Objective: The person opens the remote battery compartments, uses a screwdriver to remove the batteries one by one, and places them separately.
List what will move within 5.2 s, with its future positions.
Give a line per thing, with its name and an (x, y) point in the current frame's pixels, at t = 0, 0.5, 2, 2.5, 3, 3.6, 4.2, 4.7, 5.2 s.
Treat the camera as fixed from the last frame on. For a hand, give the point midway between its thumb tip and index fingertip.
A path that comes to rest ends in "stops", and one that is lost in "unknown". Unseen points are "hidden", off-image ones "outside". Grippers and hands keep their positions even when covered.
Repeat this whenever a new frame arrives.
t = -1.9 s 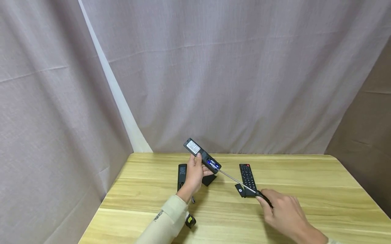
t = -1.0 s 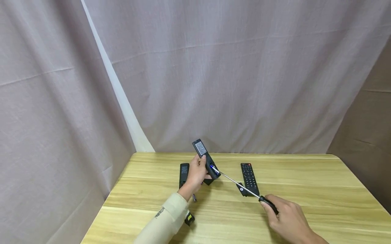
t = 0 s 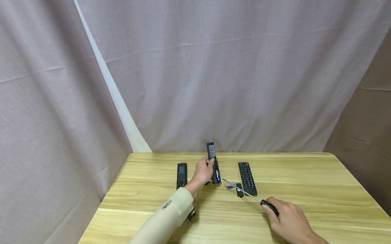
slim black remote with white label: (213, 163) (210, 163) (204, 157) (207, 158) (206, 157) (200, 158) stops
black and yellow screwdriver: (259, 200) (257, 199) (249, 193) (247, 192) (247, 192) (247, 195) (246, 196) (246, 196) (250, 197)
blue and silver battery: (218, 176) (215, 176) (213, 168) (215, 170) (214, 169) (211, 167) stops
left hand: (220, 156) (216, 156) (211, 152) (215, 155) (212, 155) (206, 155) stops
right hand: (268, 205) (266, 204) (259, 199) (258, 197) (258, 197) (257, 199) (255, 201) (255, 200) (260, 203)

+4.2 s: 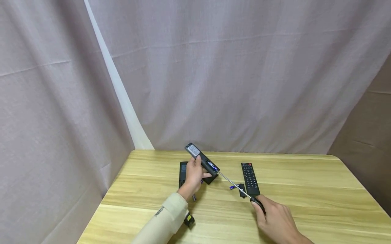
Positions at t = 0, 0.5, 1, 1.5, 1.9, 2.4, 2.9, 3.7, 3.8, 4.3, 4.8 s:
slim black remote with white label: (202, 159) (204, 161) (203, 159) (205, 159) (205, 158) (205, 159) (205, 159) (210, 160) (212, 162) (216, 165) (214, 167)
black and yellow screwdriver: (249, 197) (249, 197) (253, 198) (254, 196) (255, 197) (254, 198) (253, 200) (256, 200) (258, 201) (263, 200) (263, 199)
blue and silver battery: (213, 166) (215, 169) (214, 167) (216, 168) (215, 167) (216, 168) (216, 168) (219, 171) (221, 172) (237, 188) (237, 188)
left hand: (207, 155) (209, 156) (208, 155) (211, 155) (212, 155) (212, 156) (213, 155) (217, 155) (219, 156) (223, 159) (221, 161)
right hand: (258, 202) (258, 201) (263, 204) (263, 203) (264, 203) (263, 205) (263, 206) (266, 206) (268, 207) (273, 207) (273, 205)

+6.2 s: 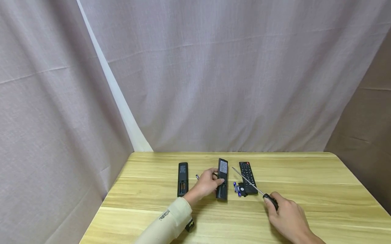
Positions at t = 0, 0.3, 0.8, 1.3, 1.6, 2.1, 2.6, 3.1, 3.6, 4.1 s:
black and yellow screwdriver: (263, 194) (262, 194) (262, 193) (261, 194) (261, 193) (263, 195) (264, 192) (269, 193) (269, 194) (272, 194)
left hand: (228, 174) (228, 176) (228, 179) (227, 182) (227, 179) (227, 179) (222, 183) (208, 183) (203, 183) (203, 184)
right hand: (271, 198) (271, 197) (271, 197) (270, 197) (269, 197) (271, 198) (272, 196) (277, 196) (278, 197) (280, 197)

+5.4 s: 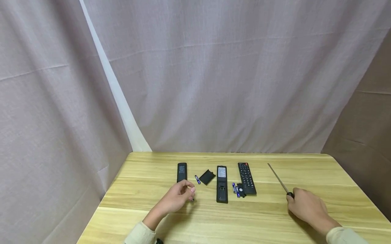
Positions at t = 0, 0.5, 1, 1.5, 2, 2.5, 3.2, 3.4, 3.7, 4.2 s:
black and yellow screwdriver: (287, 192) (294, 190) (301, 188) (307, 186) (306, 186) (304, 181) stops
left hand: (201, 187) (202, 189) (204, 190) (204, 190) (201, 191) (200, 191) (206, 193) (218, 194) (236, 184) (253, 169)

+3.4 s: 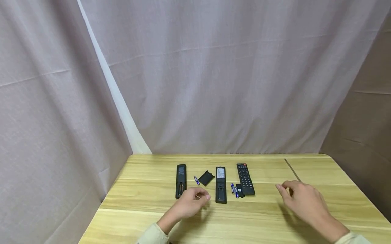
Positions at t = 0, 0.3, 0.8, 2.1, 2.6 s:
left hand: (217, 195) (235, 184) (251, 169) (254, 170) (252, 165)
right hand: (284, 188) (284, 184) (284, 182) stops

